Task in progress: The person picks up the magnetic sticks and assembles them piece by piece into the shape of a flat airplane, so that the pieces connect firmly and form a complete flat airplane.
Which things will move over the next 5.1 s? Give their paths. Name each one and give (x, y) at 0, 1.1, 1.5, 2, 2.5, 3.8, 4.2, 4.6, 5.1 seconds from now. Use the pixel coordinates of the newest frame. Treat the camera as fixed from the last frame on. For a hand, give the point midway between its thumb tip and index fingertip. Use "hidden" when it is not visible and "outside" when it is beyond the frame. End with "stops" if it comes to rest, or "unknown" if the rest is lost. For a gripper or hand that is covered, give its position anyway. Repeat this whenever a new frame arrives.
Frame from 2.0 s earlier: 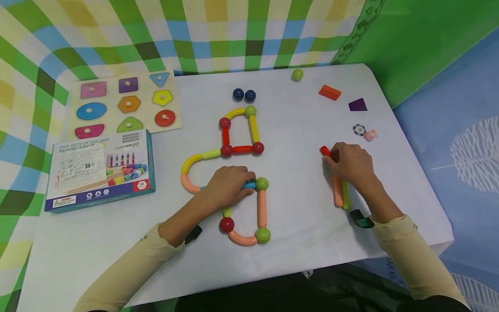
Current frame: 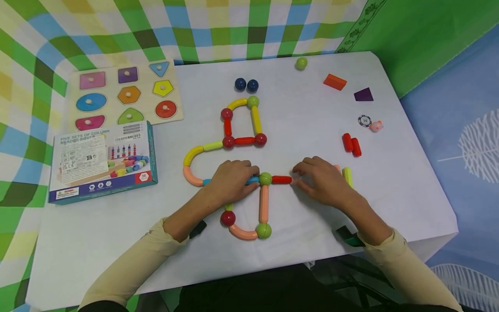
short red magnetic stick: (281, 180) (298, 169) (303, 168) stops
long peach magnetic stick: (338, 170) (341, 183) (342, 186) (339, 183) (301, 144) (271, 145) stops
long lime green magnetic stick: (348, 179) (348, 179) (348, 179) (348, 179) (348, 179) (348, 179) (348, 179) (349, 186) (279, 182)
left hand: (261, 183) (260, 183) (261, 183) (260, 183) (261, 179) (255, 143) (269, 180) (266, 184) (266, 185)
right hand: (296, 180) (303, 176) (340, 177) (343, 178) (303, 148) (280, 142) (343, 169) (346, 176) (284, 169)

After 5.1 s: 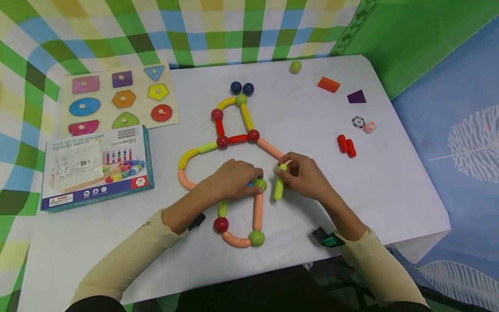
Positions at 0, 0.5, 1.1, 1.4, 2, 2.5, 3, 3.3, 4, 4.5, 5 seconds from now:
dark blue magnetic ball: (248, 88) (248, 88) (248, 88) (248, 88) (249, 89) (259, 100) (294, 153) (291, 156) (289, 156) (289, 156) (289, 160)
left hand: (264, 187) (262, 191) (262, 191) (267, 190) (269, 190) (271, 179) (278, 150) (276, 147) (281, 186) (276, 180) (273, 180)
right hand: (282, 171) (284, 166) (290, 164) (296, 149) (252, 87) (262, 98) (296, 153) (293, 157) (298, 171) (292, 157) (292, 163)

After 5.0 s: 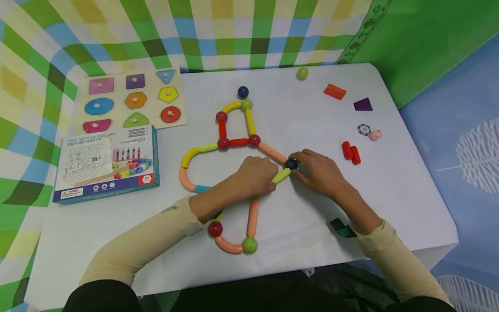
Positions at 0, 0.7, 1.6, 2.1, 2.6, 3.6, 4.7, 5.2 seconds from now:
short red magnetic stick: hidden hidden (309, 165) (299, 158) stops
short red magnetic stick: (347, 150) (347, 150) (347, 150) (347, 150) (347, 150) (347, 147) (298, 182) (298, 183)
long peach magnetic stick: (272, 153) (272, 153) (275, 158) (275, 157) (274, 157) (262, 149) stops
long lime green magnetic stick: (280, 177) (273, 179) stops
left hand: (275, 183) (269, 184) (274, 153) (273, 153) (273, 153) (281, 160) (284, 163) (284, 163)
right hand: (295, 167) (294, 168) (310, 167) (300, 160) (299, 160) (350, 149) (301, 177) (311, 82)

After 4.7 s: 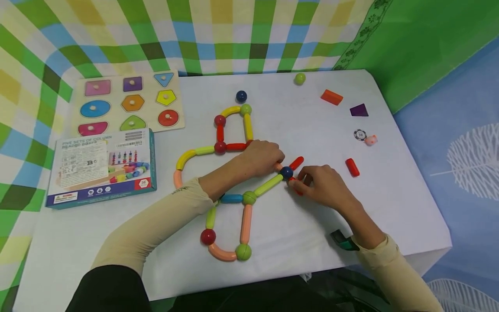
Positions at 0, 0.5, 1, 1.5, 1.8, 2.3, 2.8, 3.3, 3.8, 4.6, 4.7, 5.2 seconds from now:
short red magnetic stick: (352, 167) (352, 167) (352, 167) (352, 167) (352, 167) (352, 167) (352, 167) (352, 167) (352, 167) (352, 167) (352, 167) (336, 168)
dark blue magnetic ball: (241, 96) (241, 96) (241, 96) (241, 96) (241, 96) (241, 96) (241, 96) (240, 96) (260, 102) (312, 193) stops
green magnetic ball: (299, 79) (299, 79) (298, 81) (304, 119) (312, 149) (310, 154) stops
left hand: (283, 167) (282, 167) (281, 167) (285, 166) (294, 165) (296, 165) (298, 167) (291, 177) (295, 182) stops
right hand: (299, 181) (309, 87) (301, 80) (304, 121) (313, 150) (311, 156) (300, 130) (241, 96) (259, 104) (311, 195) (308, 196) (346, 160)

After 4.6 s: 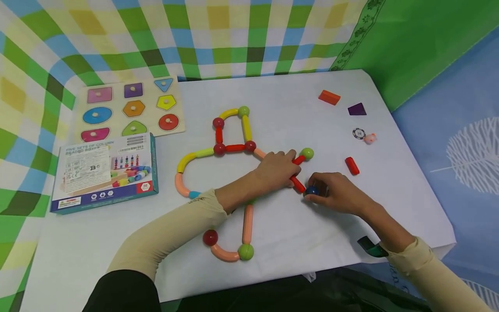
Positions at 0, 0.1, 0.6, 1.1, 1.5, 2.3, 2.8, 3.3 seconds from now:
short red magnetic stick: (352, 166) (352, 166) (337, 166) (321, 167) (311, 168) (310, 164) (310, 167) (310, 170)
left hand: (297, 180) (296, 179) (296, 179) (305, 156) (305, 158) (316, 192) (319, 185) (303, 171)
right hand: (310, 194) (307, 195) (344, 159) (323, 166) (313, 164) stops

